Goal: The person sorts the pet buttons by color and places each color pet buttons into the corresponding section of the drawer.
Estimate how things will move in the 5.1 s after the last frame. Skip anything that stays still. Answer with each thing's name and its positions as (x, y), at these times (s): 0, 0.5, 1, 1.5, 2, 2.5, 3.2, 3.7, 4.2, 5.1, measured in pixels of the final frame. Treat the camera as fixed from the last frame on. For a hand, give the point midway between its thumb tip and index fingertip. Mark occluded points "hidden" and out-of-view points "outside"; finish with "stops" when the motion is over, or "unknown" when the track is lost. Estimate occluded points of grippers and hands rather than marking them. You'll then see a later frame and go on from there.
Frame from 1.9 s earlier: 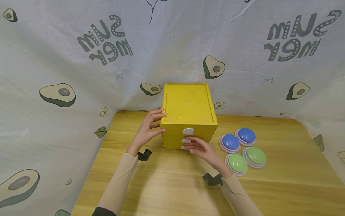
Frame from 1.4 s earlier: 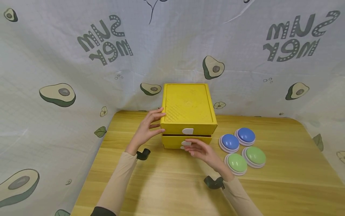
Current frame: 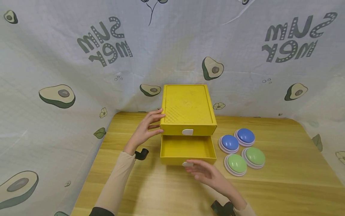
yellow drawer with white handle: (188, 151) (188, 155) (189, 159) stops
right hand: (197, 169) (199, 180) (201, 189) (200, 191) (200, 194) (208, 193) (241, 168) (246, 165) stops

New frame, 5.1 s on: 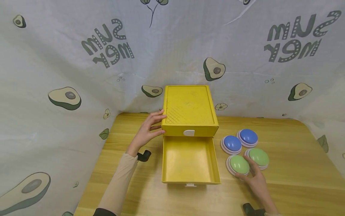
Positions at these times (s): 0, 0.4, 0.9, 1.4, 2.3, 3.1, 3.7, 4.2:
green pet button: (238, 165) (240, 163) (243, 157) (233, 156) (191, 164) (177, 165) (173, 169) (174, 169)
right hand: (249, 165) (251, 163) (254, 159) (245, 158) (201, 164) (183, 166) (181, 166) (185, 162)

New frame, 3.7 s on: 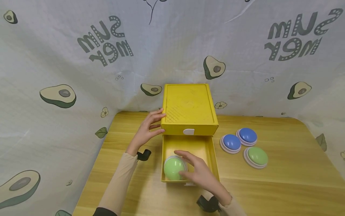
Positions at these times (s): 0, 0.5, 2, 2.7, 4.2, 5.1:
right hand: (183, 164) (187, 160) (255, 149) (268, 151) (265, 153) (267, 154)

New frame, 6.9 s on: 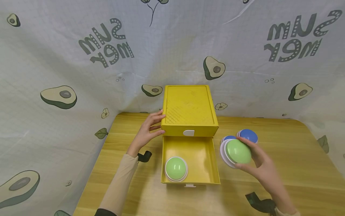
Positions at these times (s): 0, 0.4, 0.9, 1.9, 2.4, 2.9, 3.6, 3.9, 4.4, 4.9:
green pet button: (237, 152) (224, 156) (209, 160) (200, 161) (207, 173) (203, 170) stops
right hand: (245, 152) (232, 156) (217, 158) (205, 161) (212, 167) (218, 164) (218, 186) (214, 196) (208, 205) (205, 202)

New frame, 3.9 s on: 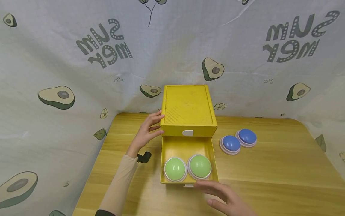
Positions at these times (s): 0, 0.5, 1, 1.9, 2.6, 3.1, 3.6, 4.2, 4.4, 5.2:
yellow drawer with white handle: (189, 160) (189, 160) (189, 160) (189, 160) (188, 154) (187, 148) (187, 143) (187, 141) stops
right hand: (209, 193) (204, 202) (200, 199) (199, 194) (198, 176) (197, 164) (194, 154) (193, 147) stops

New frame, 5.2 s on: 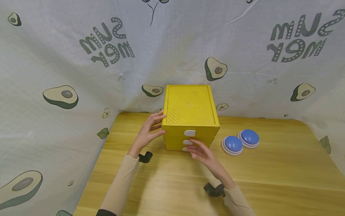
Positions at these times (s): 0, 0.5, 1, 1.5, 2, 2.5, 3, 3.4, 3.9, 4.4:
yellow drawer with white handle: (187, 148) (187, 148) (187, 148) (187, 148) (187, 148) (187, 148) (187, 153) (187, 157) (189, 163) (188, 168)
right hand: (197, 148) (200, 154) (197, 156) (195, 154) (195, 153) (195, 155) (196, 164) (196, 172) (198, 185) (198, 196)

